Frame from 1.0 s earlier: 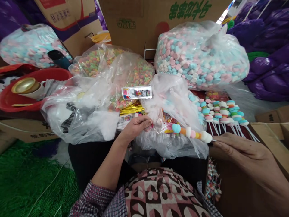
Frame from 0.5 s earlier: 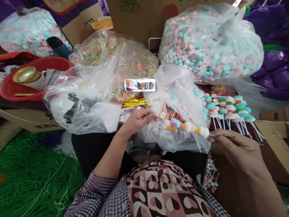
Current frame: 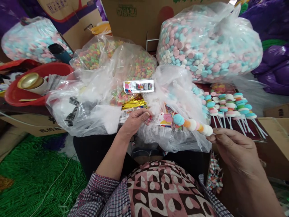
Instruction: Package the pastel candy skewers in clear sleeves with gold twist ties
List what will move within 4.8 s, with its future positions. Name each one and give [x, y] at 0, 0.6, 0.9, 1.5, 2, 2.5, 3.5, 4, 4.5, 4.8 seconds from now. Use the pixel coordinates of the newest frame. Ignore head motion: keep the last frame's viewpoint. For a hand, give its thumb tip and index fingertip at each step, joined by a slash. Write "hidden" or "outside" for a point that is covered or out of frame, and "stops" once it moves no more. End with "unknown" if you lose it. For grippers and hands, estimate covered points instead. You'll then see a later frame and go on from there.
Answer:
pastel candy skewer: [193, 125] [192, 129] [189, 133] [204, 110] [172, 108] [171, 105] [184, 128] [186, 130] [184, 128] [175, 131]
clear printed plastic sleeve: [161, 119] [163, 120] [163, 120] [166, 121] [167, 123] [166, 124] [158, 117] [161, 121] [163, 122] [163, 124]
left hand: [150, 113]/[152, 115] [151, 114]/[154, 116] [154, 115]/[155, 117] [156, 115]/[157, 118] [160, 120]/[162, 123] [161, 119]/[160, 124] [147, 111]/[148, 115] [150, 114]/[150, 119] [153, 116]/[152, 120] [155, 117]/[154, 122]
right hand: [218, 135]/[217, 130] [216, 138]/[215, 134] [208, 141]/[203, 134] [199, 129]/[199, 126] [175, 125]/[170, 123] [170, 124]/[167, 118] [202, 142]/[196, 142] [204, 142]/[198, 136] [203, 134]/[199, 137] [194, 135]/[193, 140]

